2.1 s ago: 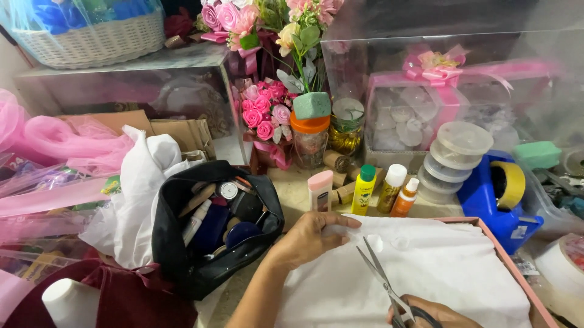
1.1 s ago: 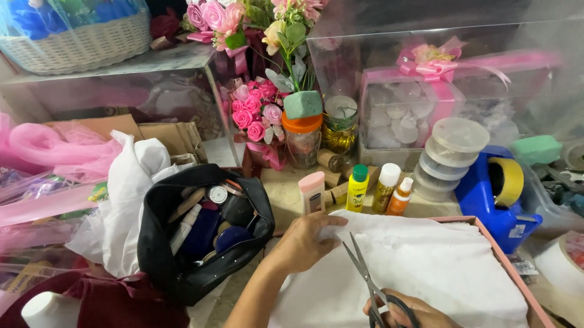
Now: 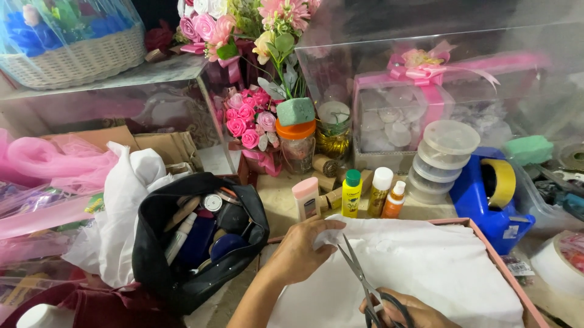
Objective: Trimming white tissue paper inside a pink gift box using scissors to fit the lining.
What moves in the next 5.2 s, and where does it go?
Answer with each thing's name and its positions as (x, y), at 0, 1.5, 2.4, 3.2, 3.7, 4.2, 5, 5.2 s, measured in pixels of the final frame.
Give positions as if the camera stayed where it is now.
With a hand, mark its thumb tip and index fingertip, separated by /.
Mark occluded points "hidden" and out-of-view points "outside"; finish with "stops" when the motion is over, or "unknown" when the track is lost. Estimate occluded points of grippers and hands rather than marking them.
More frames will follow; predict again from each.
black-handled scissors: (366, 284) (368, 282) (364, 282) (363, 280) (361, 279) (361, 279) (362, 274) (364, 271)
left hand: (332, 247)/(343, 227) (324, 243)/(338, 220) (327, 241)/(338, 217) (327, 237)/(339, 209) (327, 237)/(338, 208) (329, 238)/(338, 208) (329, 238)/(329, 200) (332, 240)/(334, 204)
right hand: (369, 301)/(360, 309) (375, 299)/(363, 305) (370, 292)/(361, 306) (372, 297)/(356, 300) (375, 295)/(353, 298) (374, 296)/(352, 297) (367, 282)/(353, 290) (374, 271)/(360, 293)

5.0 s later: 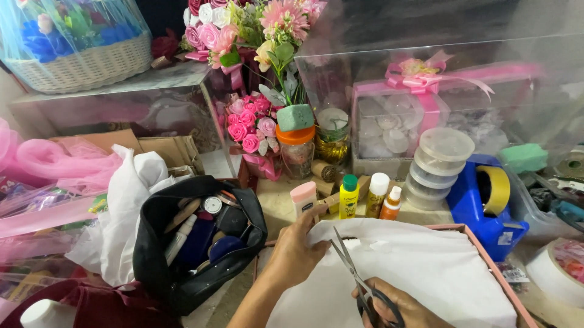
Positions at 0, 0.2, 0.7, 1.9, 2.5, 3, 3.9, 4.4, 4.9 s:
black-handled scissors: (359, 280) (360, 277) (370, 273) (383, 232) (391, 232) (415, 228) (398, 229) (400, 227) (403, 227)
white tissue paper: (393, 277) (393, 277) (391, 278) (381, 296) (384, 300) (388, 303) (386, 304) (385, 303) (382, 300)
left hand: (325, 244)/(327, 206) (328, 245)/(331, 210) (318, 230)/(318, 216) (336, 274)/(344, 267) (347, 305)/(351, 285) (345, 295)/(351, 280) (347, 290)/(349, 278) (355, 306)/(353, 278) (350, 295)/(344, 273)
right hand: (363, 288)/(349, 296) (370, 277)/(356, 299) (388, 289)/(366, 293) (380, 265)/(373, 242) (390, 264)/(378, 252) (402, 261)/(397, 237) (398, 255)/(388, 250) (399, 255)/(387, 249) (400, 263)/(387, 250)

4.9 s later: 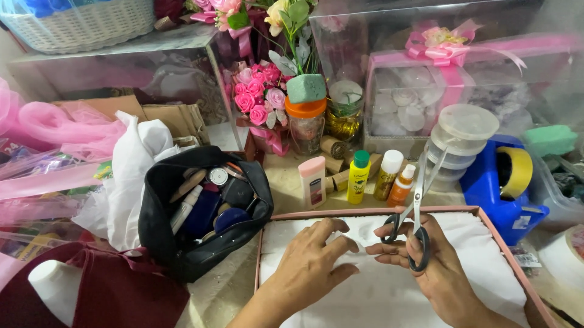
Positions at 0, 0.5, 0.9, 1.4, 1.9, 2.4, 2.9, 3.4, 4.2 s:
black-handled scissors: (416, 203) (414, 200) (432, 187) (450, 229) (398, 223) (406, 251) (414, 276) (411, 221) (406, 209)
white tissue paper: (390, 274) (390, 274) (390, 277) (386, 278) (389, 278) (382, 273) (372, 265) (383, 271) (394, 276)
left hand: (357, 268)/(353, 246) (353, 257)/(352, 251) (350, 255)/(351, 255) (350, 256)/(350, 257) (360, 272)/(360, 266) (351, 280)/(344, 268) (335, 267)/(335, 274) (339, 271)/(352, 262) (352, 255)/(352, 260)
right hand: (410, 238)/(397, 226) (408, 235)/(396, 222) (432, 218)/(423, 198) (465, 263)/(451, 226) (401, 257)/(388, 234) (398, 286)/(392, 244) (399, 304)/(398, 254) (409, 260)/(396, 231) (408, 240)/(394, 223)

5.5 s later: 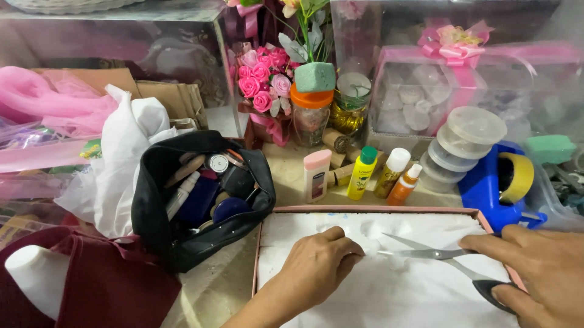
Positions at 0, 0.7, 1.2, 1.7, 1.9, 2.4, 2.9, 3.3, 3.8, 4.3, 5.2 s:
black-handled scissors: (443, 255) (398, 264) (396, 265) (398, 267) (399, 267) (403, 270) (403, 270) (409, 270) (439, 291) (436, 303) (421, 294)
left hand: (355, 255)/(360, 254) (360, 257)/(358, 257) (358, 262)/(358, 258) (358, 260)/(359, 257) (358, 261)/(358, 259) (359, 262)/(360, 259) (357, 260)/(360, 258) (359, 255)/(362, 254) (349, 273)/(343, 253) (346, 248)/(344, 248) (335, 245)/(341, 234)
right hand: (493, 285)/(463, 241) (443, 292)/(423, 252) (441, 296)/(424, 257) (446, 300)/(427, 258) (444, 299)/(428, 259) (447, 299)/(435, 267) (449, 290)/(436, 268) (456, 302)/(435, 261) outside/(454, 284) outside/(442, 307) (445, 315)/(431, 316)

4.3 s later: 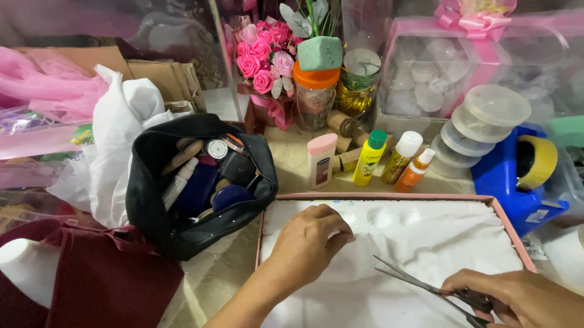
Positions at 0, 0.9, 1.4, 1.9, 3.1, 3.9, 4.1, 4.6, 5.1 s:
black-handled scissors: (441, 292) (426, 283) (419, 276) (415, 264) (397, 251) (417, 260) (417, 261) (413, 257) (410, 260)
white tissue paper: (392, 269) (389, 262) (389, 256) (388, 251) (387, 248) stops
left hand: (349, 237)/(347, 237) (337, 234)/(343, 223) (329, 231)/(348, 223) (324, 219)/(338, 209) (323, 210)/(333, 199) (341, 235)/(342, 204) (343, 236)/(351, 220) (345, 242)/(353, 218) (347, 241)/(353, 214)
right hand: (461, 327)/(447, 297) (451, 306)/(436, 306) (434, 291)/(420, 298) (430, 270)/(410, 283) (416, 270)/(388, 267) (432, 279)/(414, 282) (431, 280)/(414, 280) (427, 272)/(406, 273) (421, 274)/(399, 276)

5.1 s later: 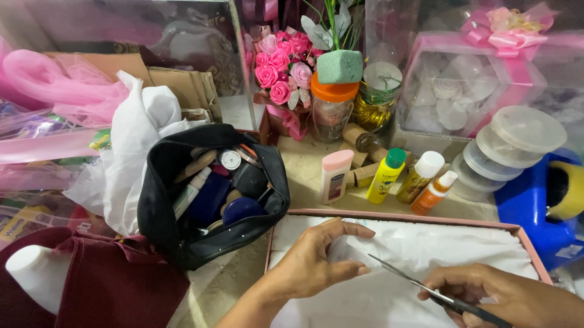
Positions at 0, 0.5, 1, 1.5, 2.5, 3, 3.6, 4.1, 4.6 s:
black-handled scissors: (431, 292) (417, 287) (415, 293) (415, 292) (410, 288) (410, 286) (410, 288) (410, 288) (414, 282)
left hand: (364, 268)/(371, 238) (365, 274)/(375, 238) (370, 269)/(367, 234) (369, 276)/(372, 237) (368, 275)/(371, 236) (364, 272)/(369, 232) (365, 278)/(372, 234) (364, 279)/(373, 235) (358, 273)/(365, 227)
right hand: (444, 310)/(417, 307) (433, 310)/(409, 308) (427, 310)/(406, 299) (435, 309)/(409, 306) (424, 314)/(410, 307) (417, 314)/(411, 305) (419, 318)/(412, 305) (418, 306)/(412, 304) (427, 302)/(420, 302)

